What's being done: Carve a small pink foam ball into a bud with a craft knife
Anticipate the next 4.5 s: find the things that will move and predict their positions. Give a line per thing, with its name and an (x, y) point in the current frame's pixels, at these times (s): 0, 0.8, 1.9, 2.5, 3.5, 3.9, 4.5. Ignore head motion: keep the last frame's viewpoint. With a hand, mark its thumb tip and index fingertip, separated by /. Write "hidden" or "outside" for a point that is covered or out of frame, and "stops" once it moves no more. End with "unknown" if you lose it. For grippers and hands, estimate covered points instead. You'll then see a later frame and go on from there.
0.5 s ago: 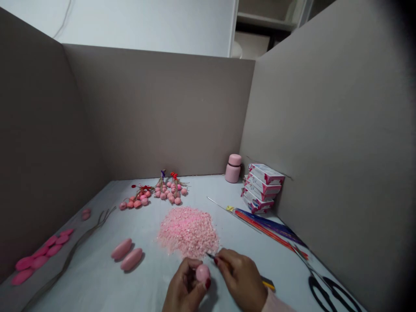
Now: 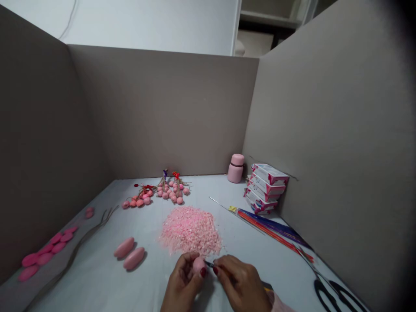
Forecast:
left hand: (203, 265)/(200, 259) (201, 262)/(201, 261) (200, 263)/(200, 253) (207, 269)/(208, 263) (206, 266)/(206, 261) (207, 269)/(204, 259) (210, 271)/(206, 262)

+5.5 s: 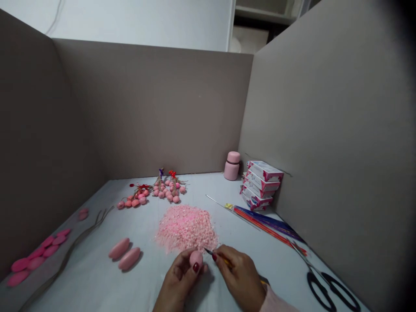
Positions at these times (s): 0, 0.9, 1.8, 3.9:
small pink foam ball: (196, 259) (198, 262) (201, 268) hidden
left hand: (199, 263)/(198, 253) (200, 265)/(202, 257) (203, 270)/(204, 262) unknown

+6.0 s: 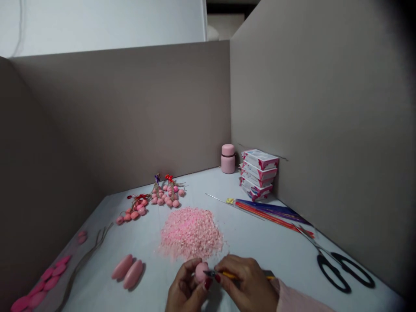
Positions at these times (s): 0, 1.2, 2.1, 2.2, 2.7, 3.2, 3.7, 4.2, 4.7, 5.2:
craft knife with yellow-orange handle: (236, 276) (236, 281) (236, 283) (235, 283) (239, 271) (235, 284) (241, 267) (236, 279) (236, 279) (239, 273)
right hand: (218, 277)/(216, 283) (216, 278)/(215, 287) (216, 283)/(215, 291) (216, 283)/(215, 290) (221, 266)/(220, 275) (215, 283)/(214, 290) (221, 263)/(220, 271) (217, 278)/(216, 286) (217, 276)/(215, 285) (220, 268)/(218, 278)

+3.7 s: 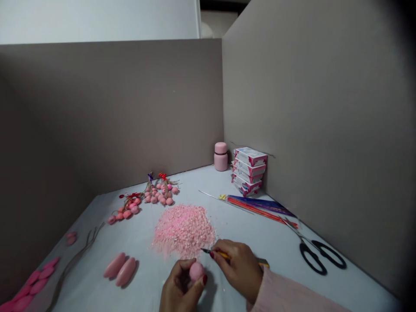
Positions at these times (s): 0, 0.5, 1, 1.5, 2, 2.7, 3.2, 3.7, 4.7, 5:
small pink foam ball: (196, 272) (193, 268) (194, 268) (194, 268) (193, 268) (195, 268) (195, 269) (197, 271) (198, 270) (192, 262)
craft knife with yellow-orange handle: (231, 257) (227, 269) (226, 268) (229, 263) (228, 265) (227, 272) (227, 271) (230, 262) stops
left hand: (204, 272)/(196, 265) (203, 270)/(195, 264) (203, 272)/(196, 265) (201, 273)/(195, 264) (200, 270)/(194, 261) (202, 272)/(200, 262) (201, 271)/(198, 262) (202, 274)/(198, 270) (204, 273)/(199, 265) (197, 265)/(193, 253)
right hand: (213, 255)/(211, 263) (209, 269)/(207, 277) (209, 267)/(207, 275) (212, 260)/(210, 268) (211, 262)/(208, 270) (208, 272)/(205, 279) (209, 267)/(207, 274) (211, 259)/(210, 268) (212, 258)/(211, 267) (211, 256)/(209, 264)

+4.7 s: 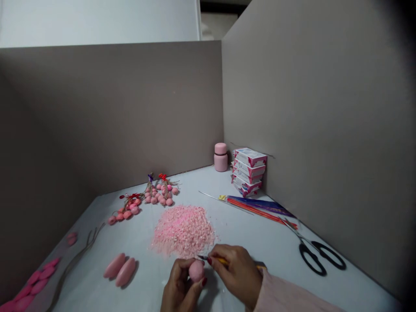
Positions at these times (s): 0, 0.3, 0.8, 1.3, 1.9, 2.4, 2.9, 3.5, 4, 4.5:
small pink foam ball: (196, 270) (191, 263) (194, 263) (196, 266) (195, 265) (195, 266) (193, 265) (194, 266) (193, 265) (200, 271)
left hand: (203, 274)/(198, 266) (196, 266)/(192, 254) (196, 264)/(197, 259) (197, 268)/(197, 256) (197, 267)/(198, 260) (196, 269)/(197, 258) (194, 263)/(194, 258) (194, 266)/(193, 258) (194, 268)/(194, 255) (197, 273)/(199, 260)
right hand: (211, 259)/(210, 268) (210, 257)/(208, 265) (208, 266)/(205, 274) (212, 255)/(210, 262) (209, 264)/(207, 273) (208, 268)/(204, 275) (213, 252)/(210, 259) (207, 266)/(205, 274) (210, 261)/(208, 269) (212, 257)/(212, 265)

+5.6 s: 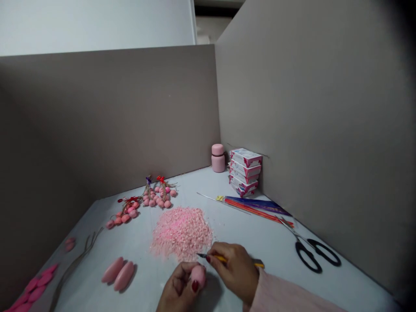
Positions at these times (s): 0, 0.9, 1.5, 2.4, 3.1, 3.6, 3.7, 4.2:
small pink foam ball: (198, 276) (193, 269) (192, 269) (192, 266) (191, 264) (192, 265) (193, 265) (194, 268)
craft knife with yellow-orange handle: (228, 260) (223, 269) (223, 271) (224, 269) (228, 261) (224, 268) stops
left hand: (197, 275)/(199, 271) (194, 270)/(196, 267) (194, 270)/(194, 268) (193, 269)/(195, 265) (192, 267)/(192, 258) (193, 266)/(194, 258) (194, 267)/(196, 260) (196, 270)/(195, 262)
right hand: (209, 258)/(208, 267) (205, 269)/(204, 276) (205, 272)/(203, 279) (206, 268)/(205, 276) (210, 255)/(209, 263) (205, 266)/(203, 273) (206, 266)/(204, 272) (205, 272)/(204, 279)

